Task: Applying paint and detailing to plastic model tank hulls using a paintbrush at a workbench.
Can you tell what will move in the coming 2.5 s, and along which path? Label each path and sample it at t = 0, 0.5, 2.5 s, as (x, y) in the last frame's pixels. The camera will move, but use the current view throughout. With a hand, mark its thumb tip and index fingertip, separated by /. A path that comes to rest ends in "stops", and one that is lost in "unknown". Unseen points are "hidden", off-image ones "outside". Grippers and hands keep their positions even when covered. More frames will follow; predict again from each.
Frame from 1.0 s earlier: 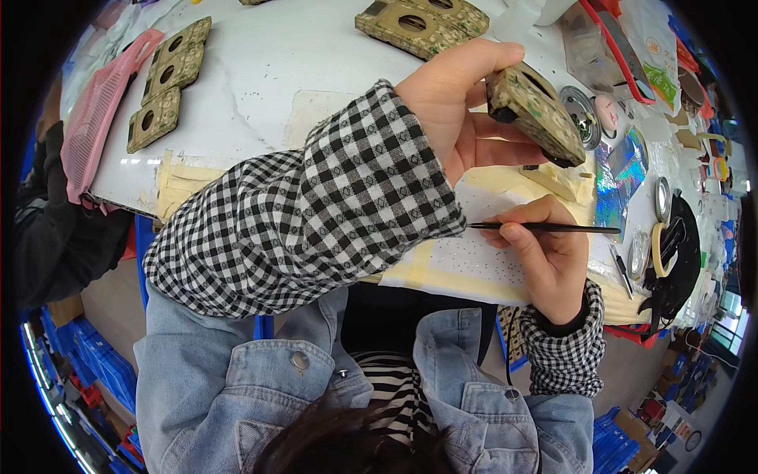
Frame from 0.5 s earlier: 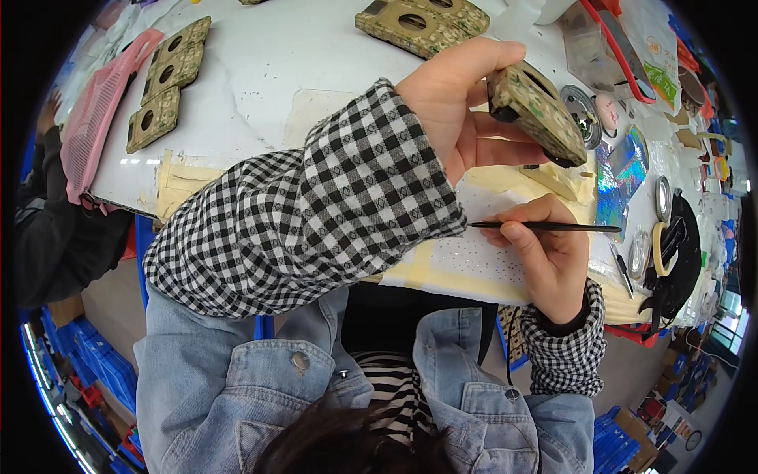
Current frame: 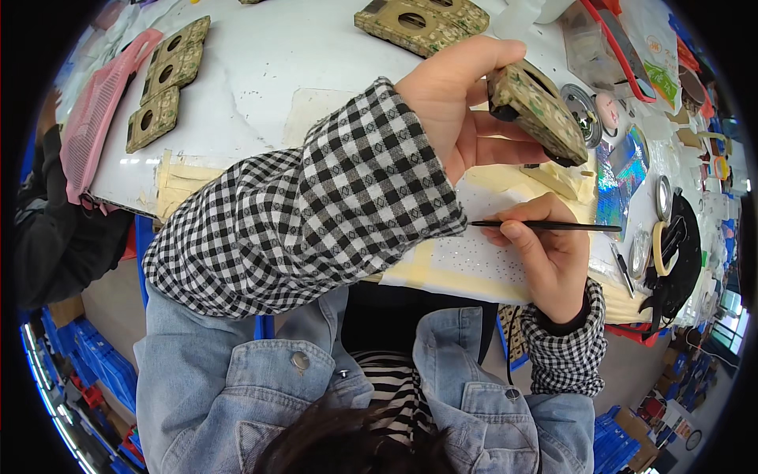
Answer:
thin black paintbrush: (544, 225) (549, 222) (677, 196)
left hand: (492, 22)/(529, 63) (506, 31)/(529, 65) unknown
right hand: (506, 226)/(505, 222) (516, 220)/(514, 216) (637, 173)/(634, 155)

